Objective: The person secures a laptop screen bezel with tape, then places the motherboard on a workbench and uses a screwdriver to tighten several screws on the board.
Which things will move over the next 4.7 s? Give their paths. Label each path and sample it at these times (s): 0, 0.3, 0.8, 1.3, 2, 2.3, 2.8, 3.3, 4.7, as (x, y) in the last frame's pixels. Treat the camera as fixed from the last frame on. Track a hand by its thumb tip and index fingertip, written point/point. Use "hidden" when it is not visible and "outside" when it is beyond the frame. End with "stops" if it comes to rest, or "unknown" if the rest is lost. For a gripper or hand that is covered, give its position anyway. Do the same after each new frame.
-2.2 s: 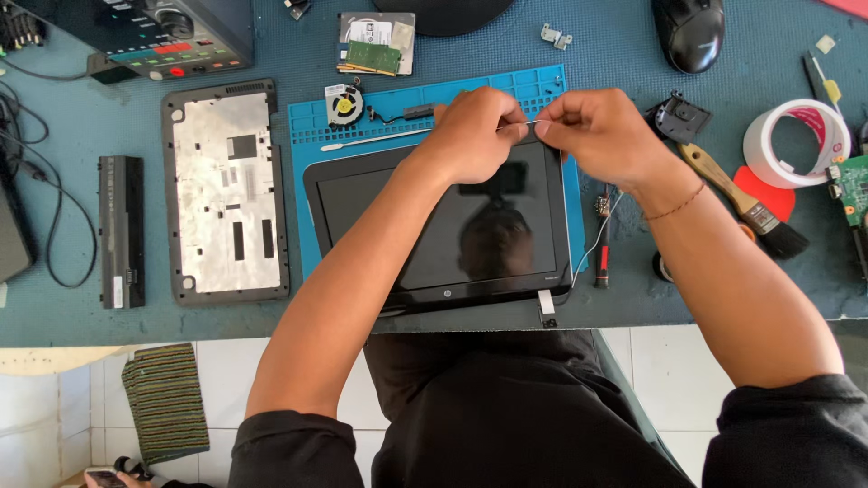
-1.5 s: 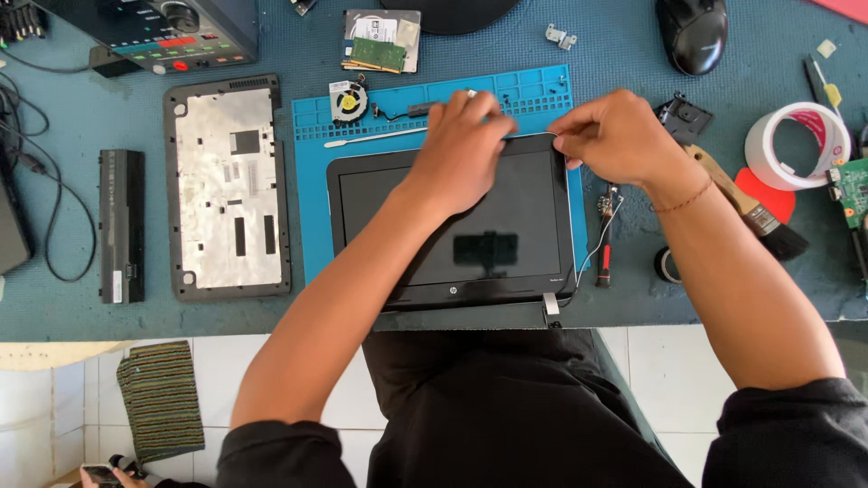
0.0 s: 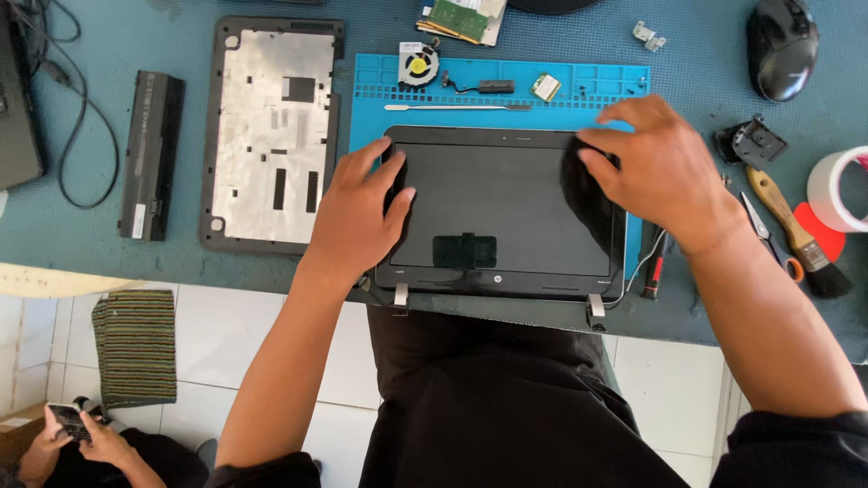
left hand: (407, 190)/(402, 155) (434, 169)/(425, 138) (430, 152)/(421, 135) (456, 132)/(443, 119) (435, 112)/(429, 103) (435, 111)/(429, 105) (412, 102)/(426, 107) (429, 113)/(424, 108) (433, 130)/(414, 120)
right hand: (586, 152)/(581, 135) (503, 156)/(487, 139) (480, 146)/(480, 126) (485, 137)/(487, 124) (469, 119)/(481, 122) (454, 121)/(462, 126) (448, 116)/(460, 127) (438, 106)/(462, 134) (441, 129)/(463, 141)

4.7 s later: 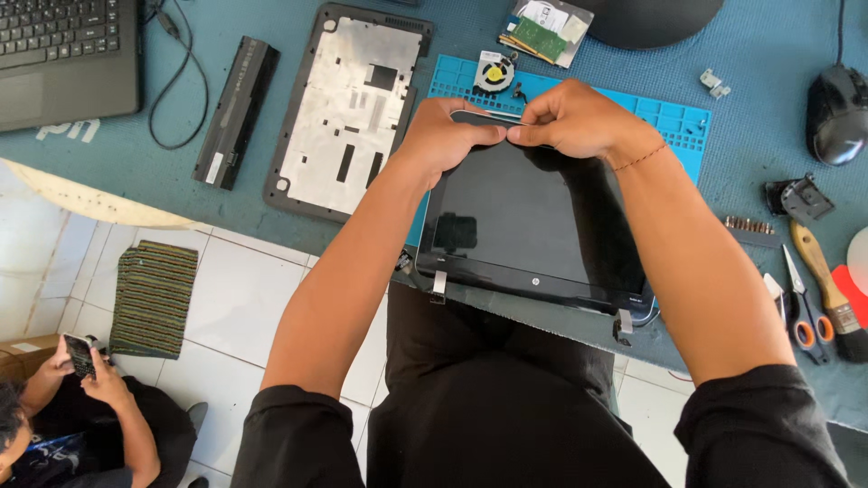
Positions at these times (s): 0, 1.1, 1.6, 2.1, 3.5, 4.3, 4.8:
left hand: (505, 132)/(486, 121) (453, 152)/(419, 167) (451, 183)/(431, 201) (452, 183)/(437, 203) (431, 268)/(441, 253) (440, 268)/(444, 256) (441, 263)/(444, 261)
right hand: (509, 134)/(527, 149) (473, 113)/(503, 131) (462, 113)/(487, 123) (460, 129)/(472, 128) (471, 273)/(474, 280) (497, 285)/(491, 279) (507, 286)/(509, 287)

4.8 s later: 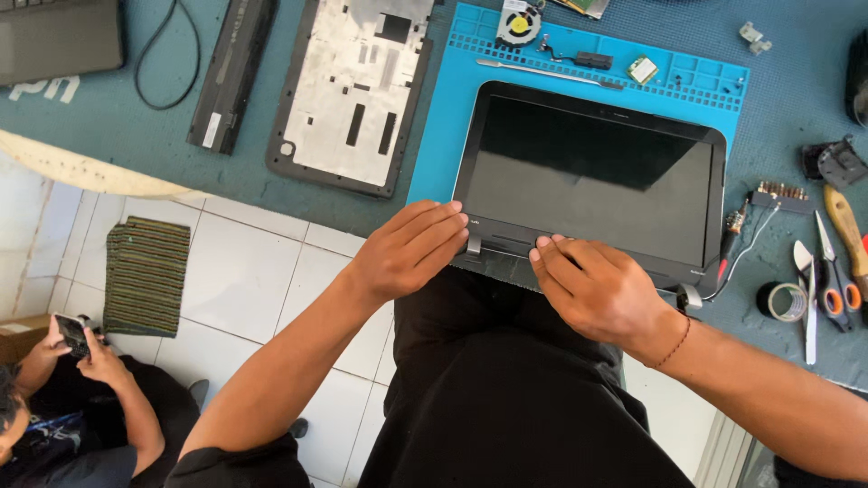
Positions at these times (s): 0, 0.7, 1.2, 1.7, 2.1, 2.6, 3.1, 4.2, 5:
black HP laptop screen assembly with bezel: (591, 184) (601, 190) (605, 191) (602, 187) (602, 186) (601, 185) (611, 185) stops
left hand: (466, 234)/(469, 231) (495, 250)/(491, 237) (490, 261)/(489, 252) (485, 268)/(490, 260) (532, 264)/(534, 255) (568, 252)/(567, 250) (585, 258)/(586, 252) (623, 277)/(618, 274) (644, 281)/(652, 271)
right hand: (537, 256)/(539, 258) (552, 254)/(554, 264) (557, 252)/(559, 267) (558, 255)/(564, 268) (555, 255)/(558, 263) (593, 262)/(590, 277) (606, 258)/(604, 267) (643, 275)/(644, 288) (665, 282)/(668, 293)

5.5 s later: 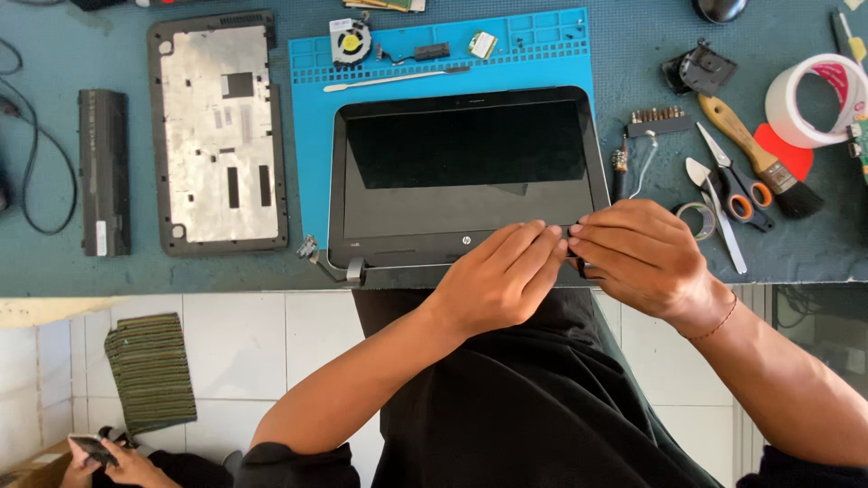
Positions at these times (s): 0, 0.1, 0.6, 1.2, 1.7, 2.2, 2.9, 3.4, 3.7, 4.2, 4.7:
left hand: (557, 245)/(561, 246) (562, 241)/(561, 246) (558, 248)/(557, 250) (551, 254)/(541, 258) (548, 254)/(543, 263) (549, 265)/(549, 267) (543, 275)/(517, 294) (545, 274)/(526, 288) (541, 276)/(517, 294) stops
right hand: (573, 245)/(571, 245) (575, 239)/(574, 244) (587, 271)/(586, 264) (606, 271)/(643, 241) (610, 258)/(603, 258) (591, 278)/(589, 276) (583, 243)/(599, 255) (578, 264)/(592, 276) (595, 231)/(606, 243) (586, 238)/(595, 247) (577, 226)/(593, 239)

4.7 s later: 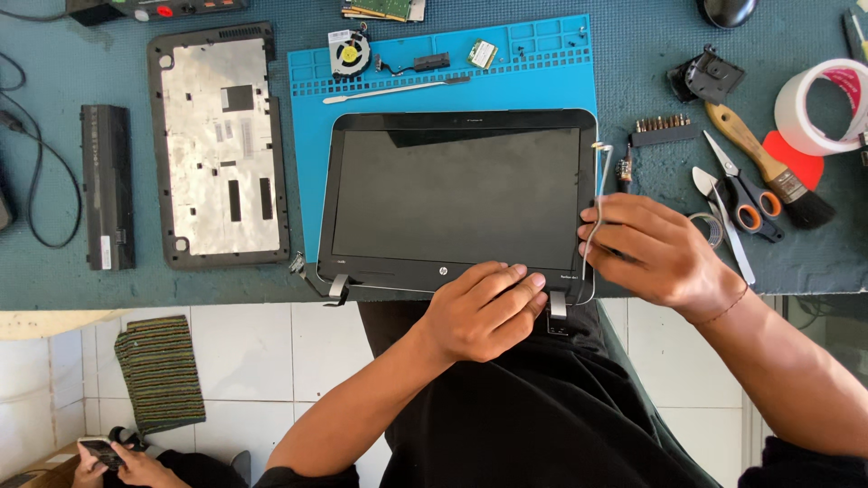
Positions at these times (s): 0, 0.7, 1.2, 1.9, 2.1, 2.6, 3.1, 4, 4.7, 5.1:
black HP laptop screen assembly with bezel: (457, 198) (460, 196) (464, 187) (458, 186) (456, 184) (457, 186) (455, 182) (460, 180) (456, 176) (450, 181)
left hand: (544, 293)/(520, 309) (548, 289)/(532, 300) (547, 280)/(533, 295) (549, 276)/(534, 290) (550, 274)/(535, 286) (545, 279)/(535, 288) (544, 274)/(540, 277) (583, 145)/(589, 98) (539, 149)/(565, 108) (405, 150)/(406, 127)
right hand: (579, 242)/(596, 255) (603, 214)/(599, 222) (607, 233)/(590, 222) (584, 172)/(590, 200) (582, 160)/(586, 184) (582, 143)/(593, 185) (583, 120)/(591, 157) (595, 169)/(598, 146) (588, 184)/(591, 180) (639, 114)/(630, 98)

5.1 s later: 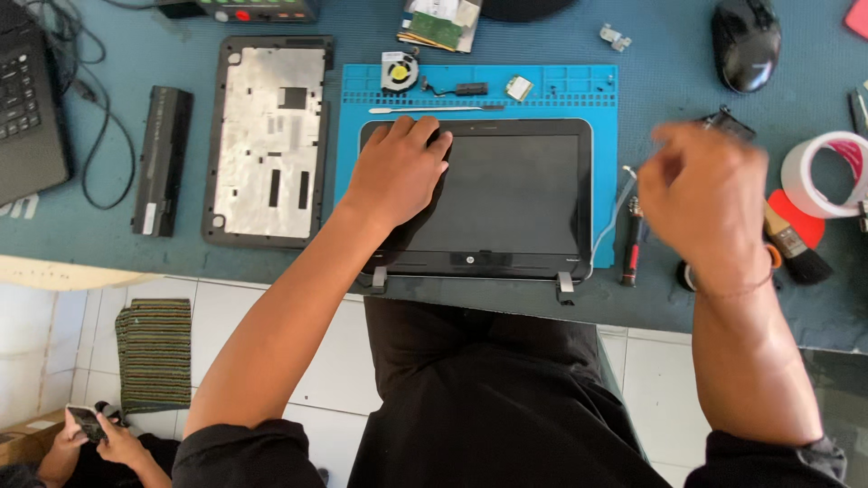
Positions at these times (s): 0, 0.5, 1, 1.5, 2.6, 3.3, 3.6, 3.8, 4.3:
left hand: (439, 164)/(443, 144) (390, 143)/(387, 142) (406, 134)/(394, 124) (403, 128)/(369, 127) (360, 226)/(363, 163) (320, 206)/(316, 173) (387, 306)/(389, 278) (414, 283)/(413, 271) (440, 267)/(429, 269)
right hand: (658, 158)/(651, 143) (521, 149)/(513, 139) (449, 144)/(428, 133) (437, 153)/(420, 132) (391, 263)/(363, 252) (384, 237)/(356, 241) (379, 214)/(354, 201) (422, 264)/(437, 266) (456, 302)/(453, 282)

